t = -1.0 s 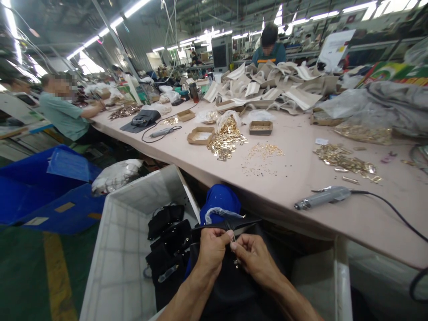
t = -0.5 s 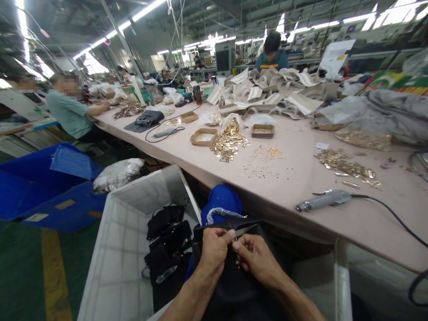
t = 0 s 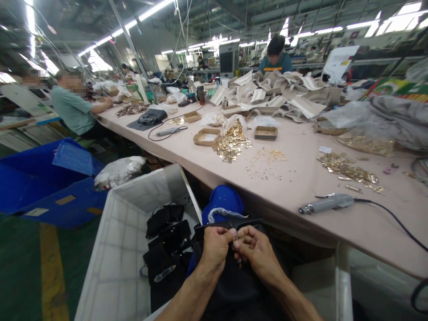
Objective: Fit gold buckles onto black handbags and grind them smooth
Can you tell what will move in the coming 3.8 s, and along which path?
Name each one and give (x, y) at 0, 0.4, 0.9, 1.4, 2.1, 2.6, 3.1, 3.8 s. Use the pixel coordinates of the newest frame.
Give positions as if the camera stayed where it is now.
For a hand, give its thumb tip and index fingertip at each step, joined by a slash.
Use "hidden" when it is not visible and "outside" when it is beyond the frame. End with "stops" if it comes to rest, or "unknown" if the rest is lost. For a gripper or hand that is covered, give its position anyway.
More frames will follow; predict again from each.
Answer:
black handbag: (234, 281) (236, 275) (233, 282) (227, 277) (234, 250) (236, 247) (235, 249) (233, 255)
gold buckle: (236, 237) (237, 237) (234, 241) (227, 239) hidden hidden hidden (228, 217)
left hand: (240, 229)/(235, 239) (242, 230)/(236, 239) (238, 226)/(234, 237) (235, 228)/(227, 236) (231, 213)/(235, 216) (231, 211)/(236, 215) (230, 213)/(235, 221) (230, 225)/(235, 220)
right hand: (233, 242)/(238, 240) (236, 246)/(236, 239) (247, 245)/(237, 237) (236, 237)/(226, 242) (231, 209)/(229, 214) (234, 208)/(232, 215) (230, 206)/(236, 218) (229, 207)/(231, 219)

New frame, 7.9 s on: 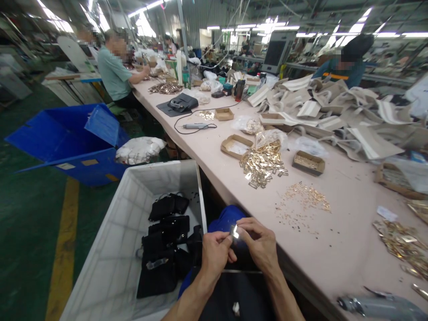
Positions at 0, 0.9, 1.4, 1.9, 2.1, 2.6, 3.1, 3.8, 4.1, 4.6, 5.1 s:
gold buckle: (233, 232) (232, 234) (232, 236) (231, 236) (232, 238) (234, 241) (235, 242) stops
gold buckle backing plate: (236, 232) (233, 234) (232, 236) (232, 235) (233, 238) (235, 241) stops
left hand: (234, 235)/(237, 239) (234, 238)/(240, 236) (237, 238)/(240, 238) (233, 241)/(237, 242) (234, 243)/(237, 239) (236, 245)/(237, 239) (233, 245)/(241, 245) (234, 246)/(239, 241) (234, 246)/(239, 241) stops
right hand: (240, 229)/(238, 230) (238, 229)/(233, 228) (237, 227)/(235, 228) (239, 235)/(232, 225) (240, 236)/(231, 231) (239, 235)/(232, 232) (240, 235)/(233, 232) (240, 242)/(235, 235) (241, 244)/(237, 237) (244, 246)/(241, 241) (244, 244)/(240, 241)

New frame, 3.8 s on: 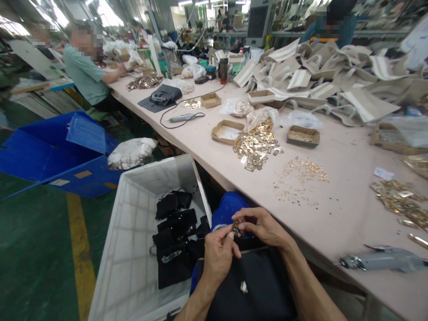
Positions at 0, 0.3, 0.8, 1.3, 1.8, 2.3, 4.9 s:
black handbag: (246, 284) (248, 283) (248, 284) (248, 284) (253, 285) (253, 289) (267, 281)
gold buckle: (236, 229) (237, 229) (239, 228) (237, 227) (239, 227) (240, 228) (254, 230)
gold buckle backing plate: (236, 228) (237, 228) (239, 227) (237, 226) (239, 227) (240, 227) (255, 229)
left hand: (234, 231)/(239, 225) (235, 231)/(240, 225) (237, 231)/(242, 227) (237, 232)/(242, 228) (239, 235)/(240, 224) (238, 236)/(241, 226) (256, 230)/(258, 242)
right hand: (239, 227)/(233, 221) (240, 228)/(235, 222) (243, 229)/(240, 226) (242, 228)/(239, 226) (241, 228)/(236, 226) (243, 229)/(238, 226) (261, 220)/(252, 217)

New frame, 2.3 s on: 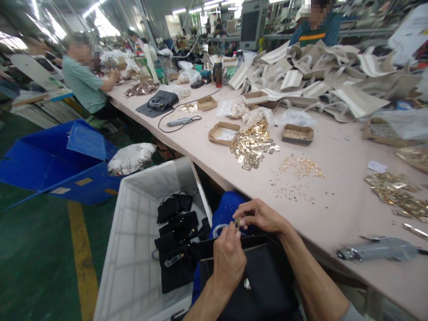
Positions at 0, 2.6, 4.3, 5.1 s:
black handbag: (251, 282) (264, 274) (288, 248) (276, 246)
gold buckle: (237, 225) (252, 226) (262, 218) (255, 217)
gold buckle backing plate: (237, 224) (252, 226) (262, 217) (255, 216)
gray corded rotary tool: (378, 251) (378, 251) (394, 220) (370, 212)
left hand: (236, 233)/(238, 223) (253, 226)/(255, 237) (270, 220)/(261, 229) (260, 219)/(254, 225)
right hand: (239, 225)/(234, 223) (257, 216)/(249, 214) (404, 203)/(394, 204) (375, 195)/(375, 203)

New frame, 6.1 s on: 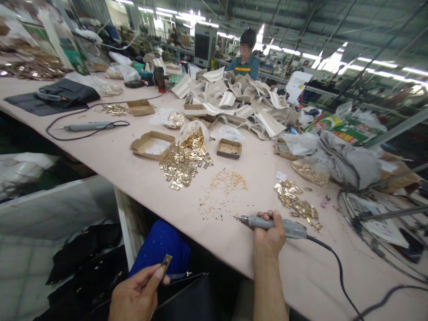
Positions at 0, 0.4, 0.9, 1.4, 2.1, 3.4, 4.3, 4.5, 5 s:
black handbag: (184, 301) (184, 304) (182, 316) (183, 319) (182, 320) (182, 320) (184, 320) outside outside
gold buckle: (167, 262) (166, 263) (164, 268) (164, 269) (165, 269) (164, 269) (166, 267) (166, 270) (163, 278)
gold buckle backing plate: (167, 260) (167, 261) (165, 267) (165, 268) (165, 268) (164, 267) (166, 266) (167, 269) (163, 277)
gray corded rotary tool: (273, 226) (273, 226) (275, 234) (276, 235) (276, 235) (277, 239) (276, 241) (267, 244) (214, 257)
left hand: (168, 267)/(166, 274) (167, 268)/(167, 275) (165, 274)/(166, 279) (164, 275)/(165, 280) (165, 275)/(167, 281) (164, 275)/(165, 278) (164, 274)/(166, 280) (164, 276)/(168, 289) (158, 281)/(163, 300)
right hand: (276, 211)/(277, 216) (276, 211)/(277, 216) (276, 217)/(279, 222) (278, 219)/(281, 225) (279, 218)/(280, 224) (280, 219)/(280, 225) (278, 221)/(282, 227) (268, 225)/(271, 229) (214, 234)/(220, 235)

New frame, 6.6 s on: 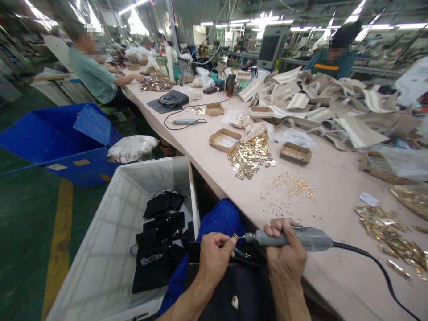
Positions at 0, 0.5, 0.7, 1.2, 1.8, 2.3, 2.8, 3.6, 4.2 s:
black handbag: (235, 290) (235, 290) (234, 290) (233, 292) (234, 293) (234, 296) (233, 299) (250, 277) (255, 270)
gold buckle: (235, 238) (234, 238) (233, 238) (233, 240) (234, 241) (233, 244) (235, 245) (235, 233) (241, 232)
gold buckle backing plate: (235, 237) (234, 237) (233, 237) (233, 239) (234, 240) (233, 243) (235, 244) (235, 232) (242, 232)
gray corded rotary tool: (289, 238) (290, 240) (290, 240) (287, 239) (289, 241) (274, 239) (280, 251) (391, 276) (361, 252)
left hand: (236, 237)/(236, 249) (235, 237)/(235, 251) (234, 237)/(235, 252) (234, 238)/(235, 253) (234, 239)/(235, 255) (234, 248)/(236, 258) (236, 247)/(236, 260) (237, 240)/(236, 227) (245, 241)/(242, 233)
right hand: (283, 223)/(290, 226) (283, 223)/(289, 225) (283, 223)/(290, 225) (281, 222)/(288, 224) (272, 222)/(282, 223) (246, 223)/(249, 225) (241, 241)/(245, 239) (392, 254)/(400, 264) (360, 233)/(366, 241)

